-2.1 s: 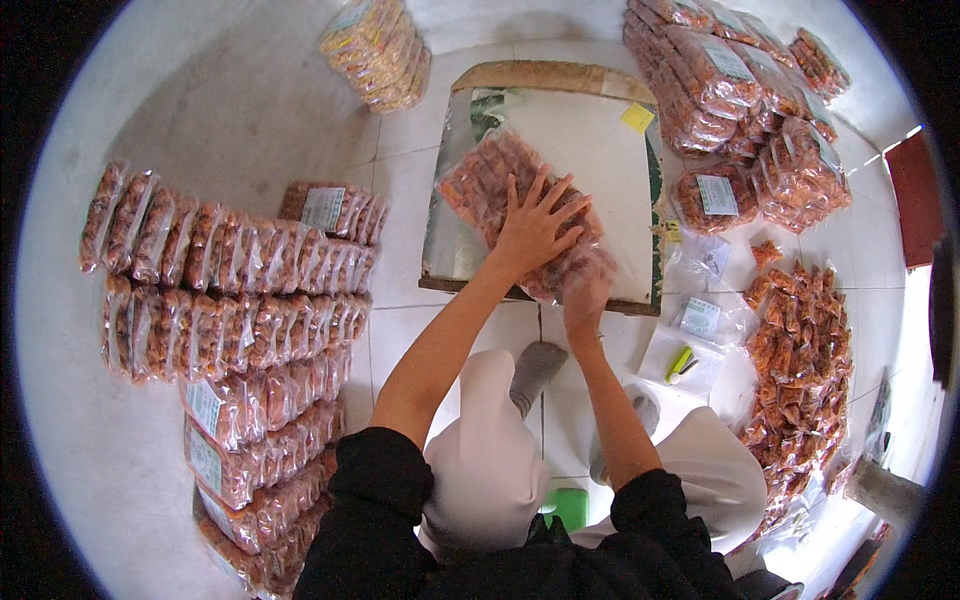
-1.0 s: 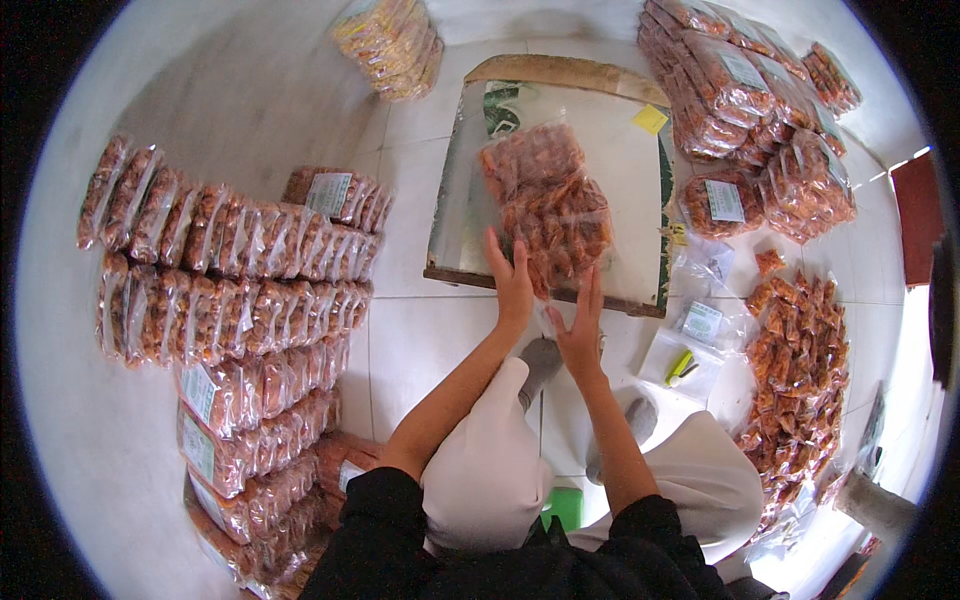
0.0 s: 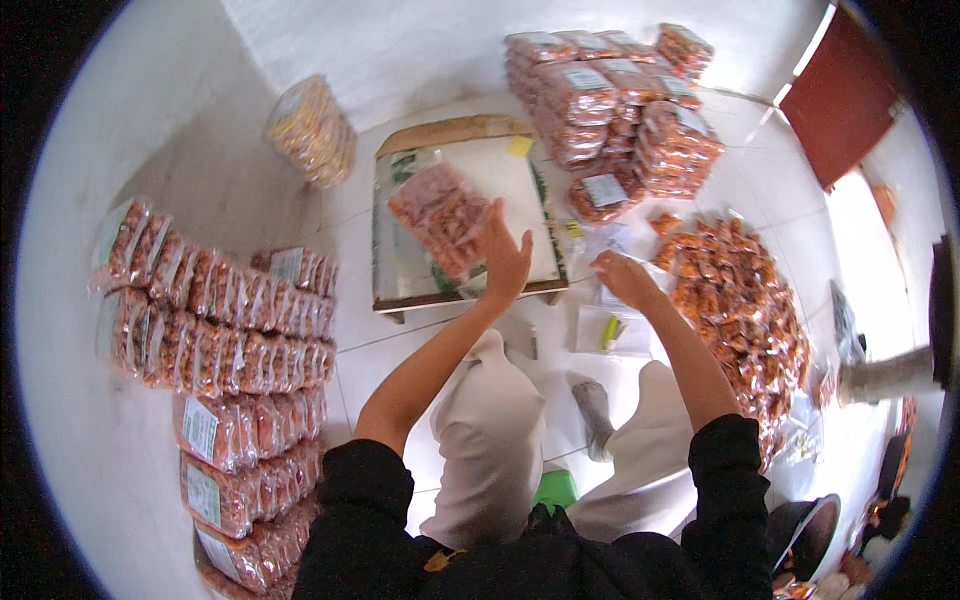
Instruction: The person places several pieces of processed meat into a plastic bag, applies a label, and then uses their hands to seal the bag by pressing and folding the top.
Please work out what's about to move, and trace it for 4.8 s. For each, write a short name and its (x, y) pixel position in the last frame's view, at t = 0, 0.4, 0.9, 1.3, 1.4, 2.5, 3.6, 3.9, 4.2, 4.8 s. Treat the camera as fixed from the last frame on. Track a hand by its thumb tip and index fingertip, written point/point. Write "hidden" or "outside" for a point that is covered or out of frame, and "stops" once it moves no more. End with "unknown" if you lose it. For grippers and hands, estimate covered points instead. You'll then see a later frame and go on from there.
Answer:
white and green paper label: (621, 293) (621, 293) (621, 293) (621, 293) (620, 292) (536, 300) (465, 255) (459, 238) stops
left hand: (532, 235)/(502, 205) (630, 271)/(629, 254) (602, 320)/(601, 294) (608, 298)/(606, 268) (608, 295)/(605, 272) (489, 306)/(469, 301) (478, 300)/(441, 276) (478, 298)/(443, 276) (484, 302)/(446, 277) (686, 350)/(684, 306)
right hand: (602, 276)/(597, 270) (675, 309)/(677, 311) (634, 327)/(635, 315) (619, 311)/(633, 305) (619, 310)/(634, 304) (549, 311)/(550, 307) (487, 301)/(481, 268) (478, 285)/(469, 251) (482, 298)/(474, 262) (731, 342)/(742, 319)

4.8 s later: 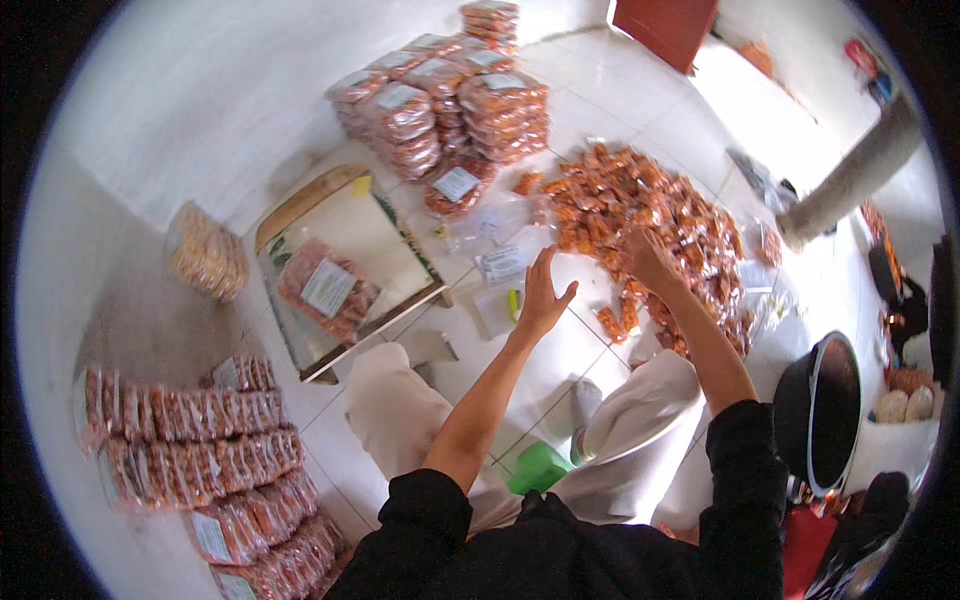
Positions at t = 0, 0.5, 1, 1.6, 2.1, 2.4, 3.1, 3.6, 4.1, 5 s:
large clear plastic bag of meat packets: (327, 289) (327, 289) (327, 289) (327, 289) (327, 289) (327, 289) (326, 297) (321, 293) (338, 274) (358, 276)
small packet of orange meat: (610, 324) (610, 324) (604, 305) (476, 238) (397, 269) (416, 336) (373, 318) hidden hidden hidden
left hand: (574, 286)/(550, 249) (591, 327)/(580, 307) (597, 295)/(590, 289) (465, 244)/(447, 230) (328, 340)/(305, 341) (394, 358)/(365, 360) (378, 332)/(361, 351) (329, 325)/(329, 333) (255, 253)/(252, 260) (364, 303)/(334, 273)
right hand: (621, 255)/(619, 230) (600, 346)/(600, 324) (607, 310)/(608, 302) (494, 253)/(484, 236) (410, 278)/(410, 262) (430, 336)/(430, 329) (400, 311)/(414, 295) (368, 278)/(381, 282) (326, 185)/(349, 183) (384, 259)/(372, 212)

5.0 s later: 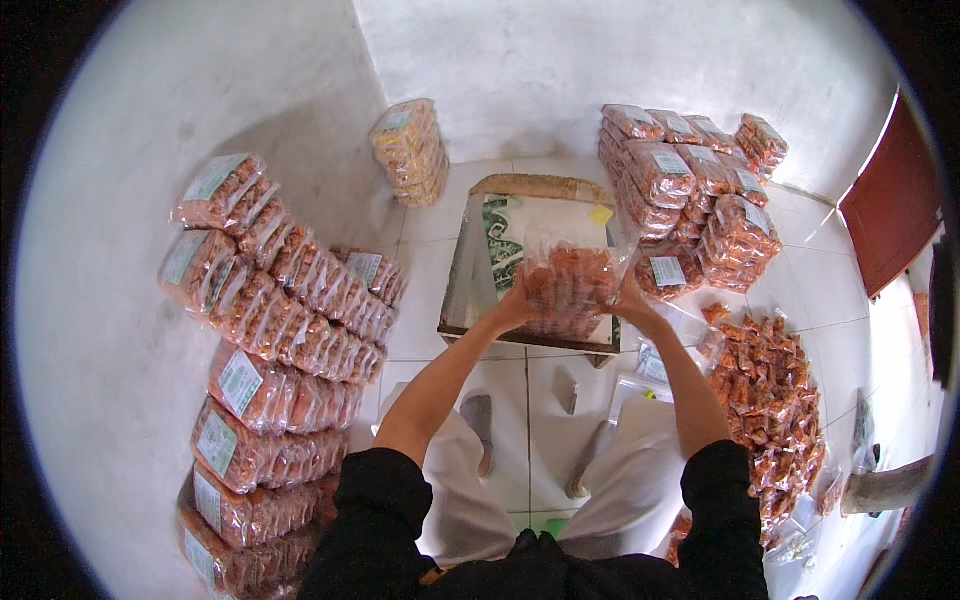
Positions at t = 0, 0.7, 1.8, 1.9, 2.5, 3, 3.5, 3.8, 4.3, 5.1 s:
left hand: (556, 314)/(548, 269) (559, 288)/(548, 249) (569, 283)/(551, 246) (569, 281)/(549, 244) (571, 281)/(553, 237) (576, 258)/(560, 222) (573, 233)/(569, 223) (576, 239)/(577, 232) (587, 243)/(579, 243) (588, 241)/(586, 241)
right hand: (605, 296)/(621, 251) (642, 230)/(644, 196) (568, 239)/(570, 234) (582, 223)/(580, 220) (608, 226)/(606, 207) (599, 267)/(617, 228) (625, 227)/(613, 233) (627, 229)/(621, 236) stops

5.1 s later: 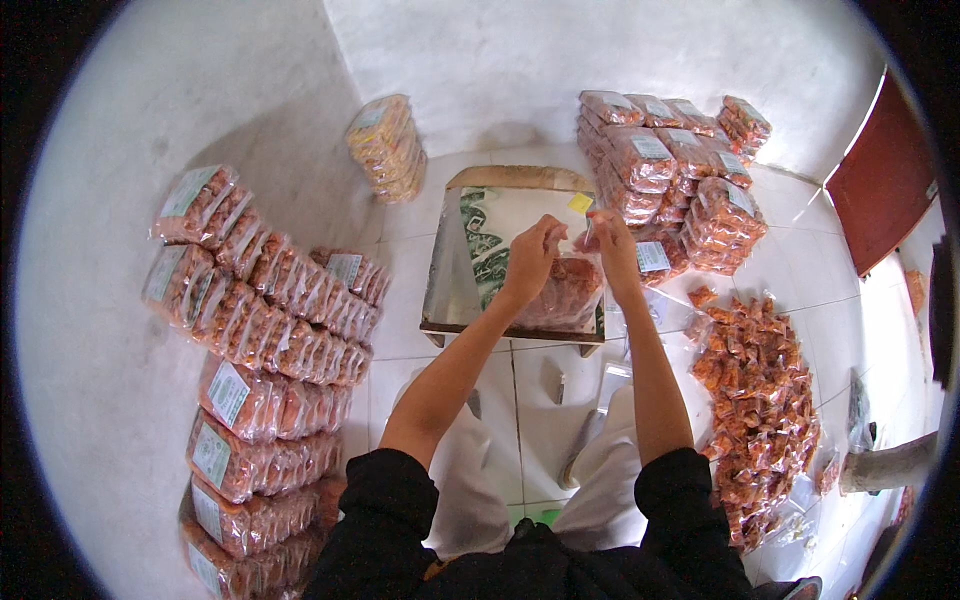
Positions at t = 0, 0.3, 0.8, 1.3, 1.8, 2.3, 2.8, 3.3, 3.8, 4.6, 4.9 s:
left hand: (561, 231)/(560, 231) (563, 232)/(559, 235) (565, 238)/(563, 239) (580, 242)/(570, 241) (582, 237)/(571, 245) (590, 236)/(581, 240) (591, 244)/(589, 246) (584, 251)/(559, 215) (575, 257)/(567, 251) (578, 257)/(566, 255) (574, 259)/(562, 259)
right hand: (605, 219)/(596, 224) (613, 236)/(607, 244) (630, 226)/(622, 240) (622, 227)/(619, 238) (645, 239)/(642, 234) (589, 275)/(613, 242) (588, 260)/(589, 253) (590, 252)/(585, 249) (590, 248)/(590, 248) (599, 269)/(603, 262) (597, 258)/(597, 263)

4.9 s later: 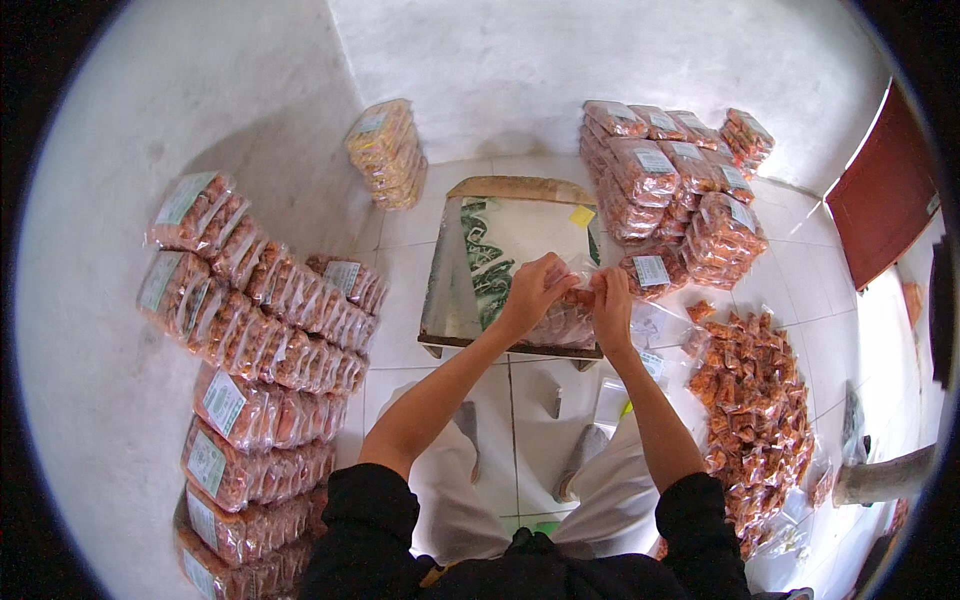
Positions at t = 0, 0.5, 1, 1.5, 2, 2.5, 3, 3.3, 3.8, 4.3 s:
left hand: (575, 278)/(563, 277) (584, 289)/(571, 287) (578, 286)/(568, 285) (555, 254)/(555, 253) (578, 327)/(550, 290) (572, 303)/(551, 265) (573, 299)/(572, 275) (572, 297)/(572, 275) (574, 301)/(558, 283) (578, 290)/(569, 283)
right hand: (598, 277)/(598, 281) (599, 256)/(597, 261) (591, 269)/(592, 278) (595, 266)/(594, 279) (594, 270)/(593, 284) (594, 272)/(592, 285) (594, 270)/(592, 281) (594, 265)/(596, 273) stops

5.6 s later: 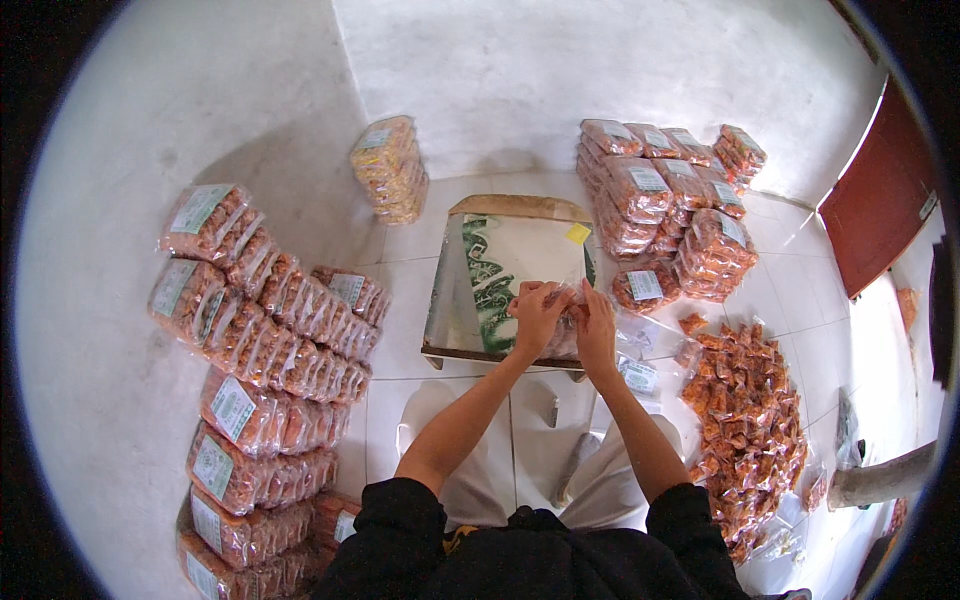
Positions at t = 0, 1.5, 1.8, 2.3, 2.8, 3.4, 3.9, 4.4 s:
left hand: (572, 294)/(562, 290) (583, 293)/(565, 274) (575, 287)/(556, 295) (569, 280)/(552, 293) (567, 281)/(555, 293) (579, 333)/(573, 296) (572, 314)/(574, 286) (573, 314)/(575, 296)
right hand: (577, 310)/(589, 280) (581, 303)/(590, 291) (580, 304)/(588, 295) (581, 312)/(582, 298) (572, 306)/(573, 307) (580, 301)/(581, 303) stops

